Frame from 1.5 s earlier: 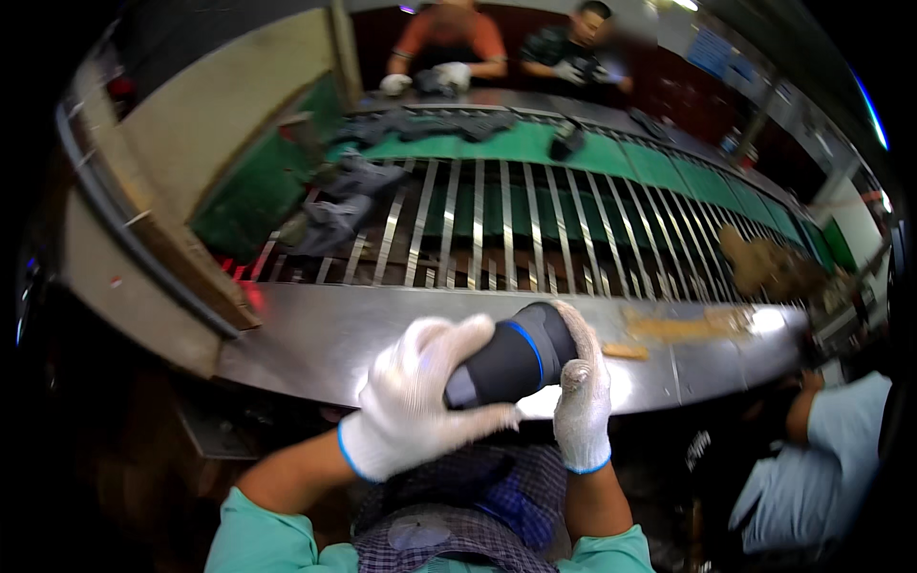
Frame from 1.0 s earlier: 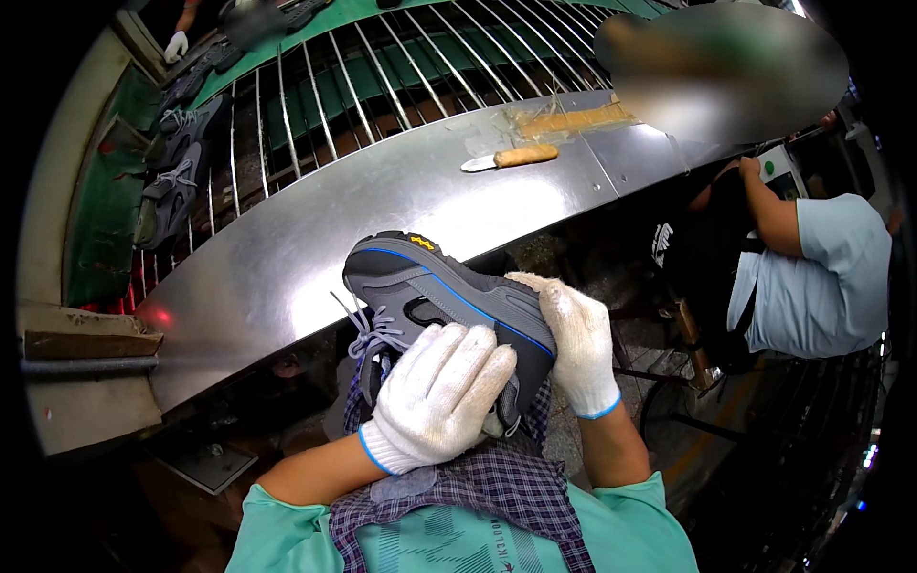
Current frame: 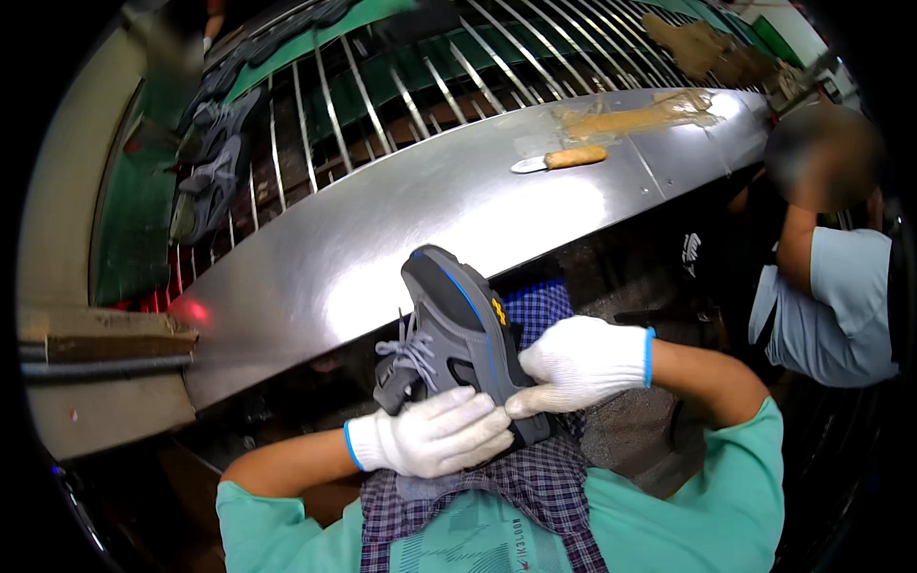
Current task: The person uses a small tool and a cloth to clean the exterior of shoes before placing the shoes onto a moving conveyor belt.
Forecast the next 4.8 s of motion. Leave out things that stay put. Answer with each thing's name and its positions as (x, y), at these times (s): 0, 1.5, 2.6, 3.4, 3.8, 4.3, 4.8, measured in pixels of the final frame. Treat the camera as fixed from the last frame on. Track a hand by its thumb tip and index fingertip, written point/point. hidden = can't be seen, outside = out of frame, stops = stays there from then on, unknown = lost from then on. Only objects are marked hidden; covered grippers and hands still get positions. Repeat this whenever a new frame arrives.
grey sneaker with sole: (458, 344) (467, 61) (469, 72) stops
left hand: (483, 444)/(503, 437) (442, 183)/(428, 166) (415, 176)/(409, 160) (443, 173)/(432, 154) (434, 179)/(421, 159) (427, 182)/(416, 162) (418, 186)/(411, 164)
right hand: (515, 414)/(557, 384) (465, 117)/(455, 74) (398, 132)/(404, 143) (421, 129)/(422, 146) (413, 135)/(414, 151) (409, 140)/(409, 155) (403, 142)/(403, 155)

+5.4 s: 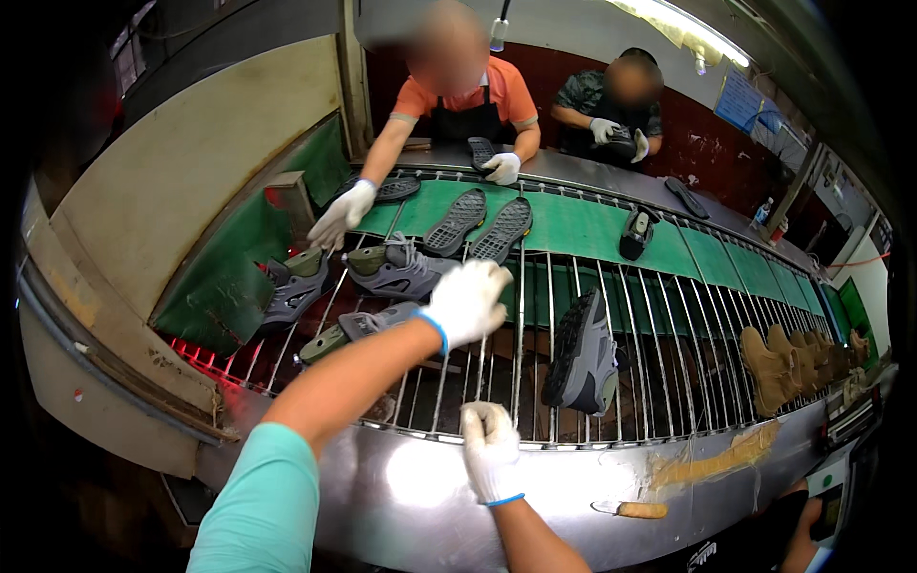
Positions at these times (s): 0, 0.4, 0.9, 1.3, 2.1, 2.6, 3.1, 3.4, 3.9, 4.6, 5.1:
grey laced shoe upper: (361, 327) (361, 327) (361, 327) (361, 327) (361, 327) (361, 327) (361, 327) (361, 347) (412, 323) outside outside
dark grey rubber sole: (502, 232) (500, 232) (495, 217) (492, 218) (489, 244) (317, 469) (358, 495) (365, 494) (365, 494) (374, 476) (408, 557)
dark grey rubber sole: (456, 222) (462, 216) (469, 207) (461, 204) (458, 205) (253, 446) (257, 454) stops
left hand: (495, 309)/(499, 280) (471, 280)/(463, 242) (461, 247)/(459, 223) (450, 238)/(456, 223) (414, 223)/(431, 207) (269, 516)/(269, 505) (347, 511)/(329, 484) (353, 507)/(337, 485) (351, 506)/(338, 486) (349, 419)/(314, 391) (387, 508)/(407, 479)
right hand: (466, 413)/(466, 410) (442, 419)/(440, 419) (432, 420)/(435, 419) (426, 420)/(427, 418) (431, 409)/(431, 406) (440, 400)/(443, 398) (411, 436)/(416, 412) (388, 343)/(423, 317) (499, 248)/(472, 269) outside outside/(509, 569)

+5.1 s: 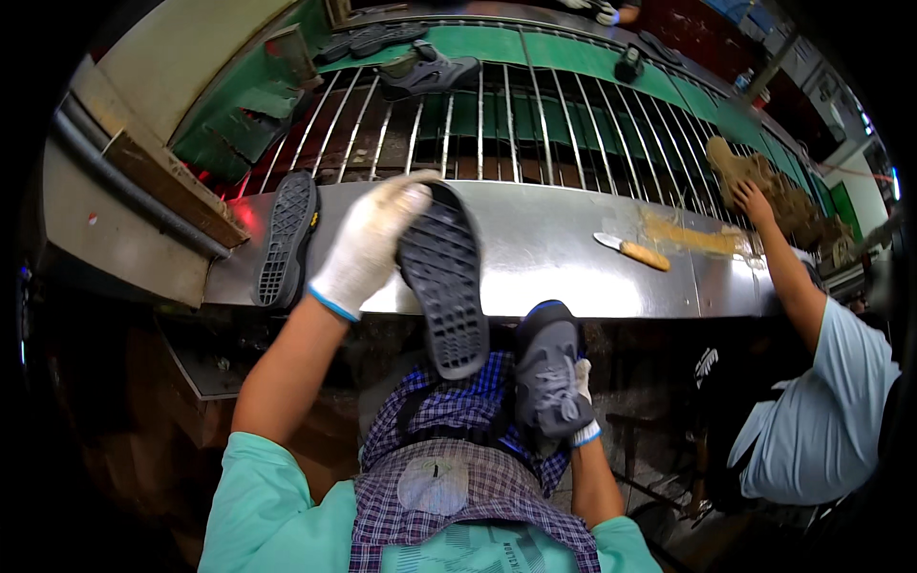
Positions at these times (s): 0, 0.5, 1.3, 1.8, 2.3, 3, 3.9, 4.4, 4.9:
grey laced shoe upper: (552, 372) (549, 454) (539, 442) (552, 434) (582, 422) (579, 422) (572, 428) (569, 407) (455, 387)
dark grey rubber sole: (444, 279) (535, 365) (516, 389) (531, 386) (547, 385) (562, 374) (559, 388) (536, 376) (514, 371)
left hand: (423, 190)/(438, 182) (532, 401)/(553, 336) (524, 446)/(560, 359) (549, 419)/(571, 356) (547, 394)/(591, 344) (568, 374)/(613, 337) (547, 404)/(587, 352) (565, 350)/(570, 304) (460, 339)/(467, 286)
right hand: (585, 358)/(538, 353) (587, 422)/(539, 417) (560, 412)/(514, 418) (572, 407)/(532, 405) (593, 415)/(552, 402) (592, 428)/(562, 413) (580, 445)/(565, 428) (584, 409)/(564, 395) (517, 462)/(521, 414)

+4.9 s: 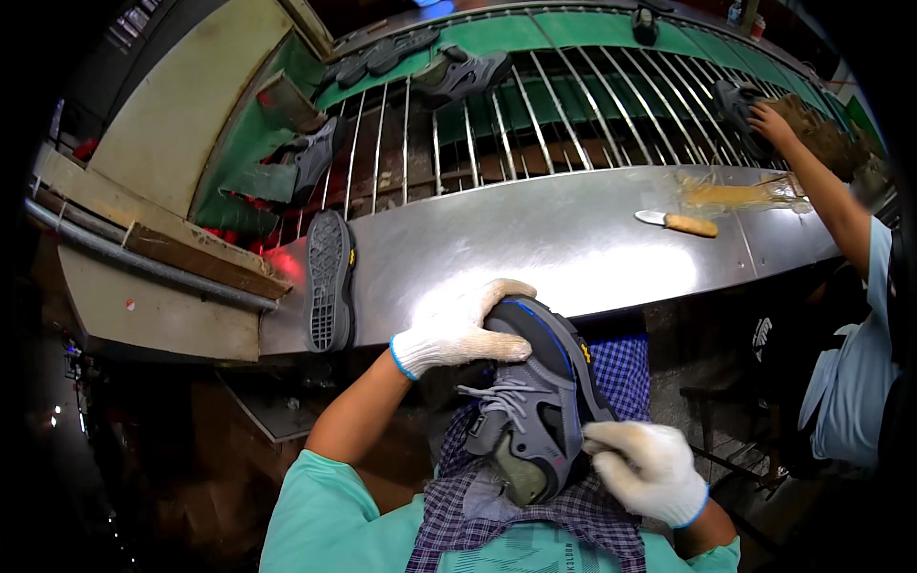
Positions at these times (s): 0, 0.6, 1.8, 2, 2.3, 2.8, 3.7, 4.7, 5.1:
grey laced shoe upper: (527, 401) (513, 384) (511, 409) (509, 408) (510, 410) (507, 413) (591, 430) (578, 442) (590, 431)
dark grey rubber sole: (585, 375) (551, 345) (565, 394) (555, 375) (561, 399) (553, 387) (574, 377) (570, 390) (575, 384)
left hand: (526, 352)/(526, 293) (518, 367)/(525, 312) (547, 308)/(533, 314) (543, 307)/(532, 314) (546, 321)/(537, 316) (542, 322)/(532, 318) (542, 345)/(576, 338) (536, 462)/(551, 389) (521, 465)/(556, 416)
right hand: (595, 468)/(595, 419) (563, 353)/(556, 321) (551, 361)/(565, 329) (540, 403)/(567, 351) (547, 439)/(573, 378) (563, 437)/(554, 390) (663, 367)/(642, 297) (666, 321)/(636, 332) (679, 308)/(640, 326)

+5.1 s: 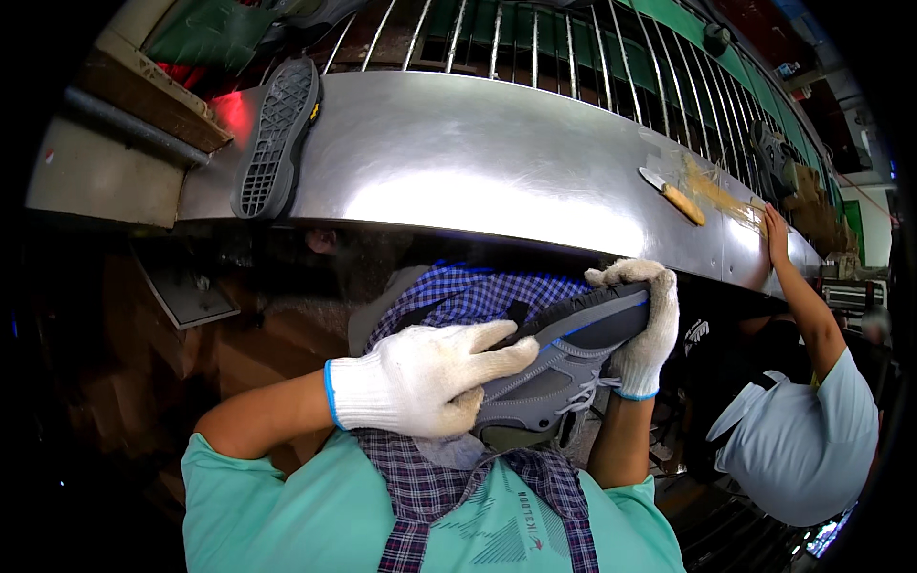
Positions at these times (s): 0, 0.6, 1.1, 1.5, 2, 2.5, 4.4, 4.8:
grey laced shoe upper: (559, 372) (552, 158) (581, 150) (580, 130) (575, 103) (656, 128) (542, 274) (662, 79)
dark grey rubber sole: (552, 318) (651, 163) (669, 151) (674, 131) (652, 94) (695, 127) (590, 285) (680, 88)
left hand: (474, 396)/(525, 348) (557, 230)/(542, 86) (569, 236)/(520, 102) (591, 209)/(527, 71) (587, 183)/(500, 75) (634, 196)/(579, 99) (500, 365)/(534, 361) (447, 158)/(432, 80)
right hand: (673, 275)/(629, 278) (719, 214)/(673, 134) (711, 158)/(687, 109) (737, 144)/(717, 115) (693, 80)/(649, 40) (709, 100)/(683, 89) (590, 271)/(565, 256) (709, 79)/(705, 85)

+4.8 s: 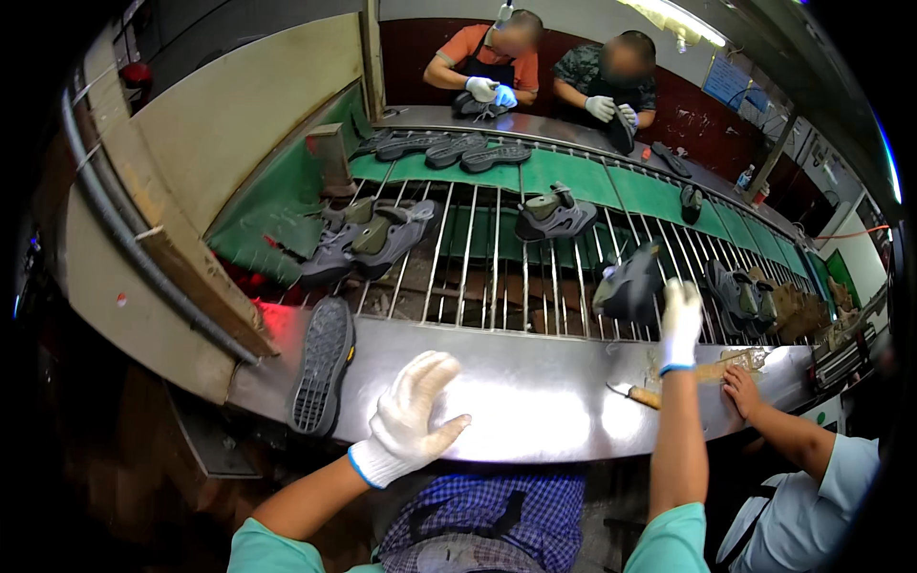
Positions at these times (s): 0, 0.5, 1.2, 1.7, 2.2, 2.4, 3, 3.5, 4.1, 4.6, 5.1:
grey laced shoe upper: (556, 216) (554, 216) (540, 323) (513, 440) (540, 471) (577, 502) (564, 540) (567, 535) (581, 543) stops
dark grey rubber sole: (322, 365) (322, 365) (322, 365) (337, 366) (423, 432) (515, 463) (541, 493) (525, 499) (548, 504) (535, 518) (553, 514)
left hand: (464, 416)/(450, 362) (527, 237)/(504, 206) (512, 393)/(504, 346) (355, 321)/(334, 304) (402, 373)/(421, 370) (515, 438)/(521, 404) (547, 545)/(576, 470) (542, 539)/(567, 475) (557, 530)/(613, 487) (582, 506)/(627, 487) (548, 525)/(591, 495)
right hand: (664, 276)/(663, 276) (491, 330)/(493, 325) (555, 326)/(513, 324) (554, 473)/(517, 467) (540, 464)/(503, 464) (589, 488)/(540, 486) (571, 525)/(530, 520) (562, 523)/(526, 523) (597, 535)/(546, 516) (575, 535)/(545, 529) (560, 540)/(533, 535)

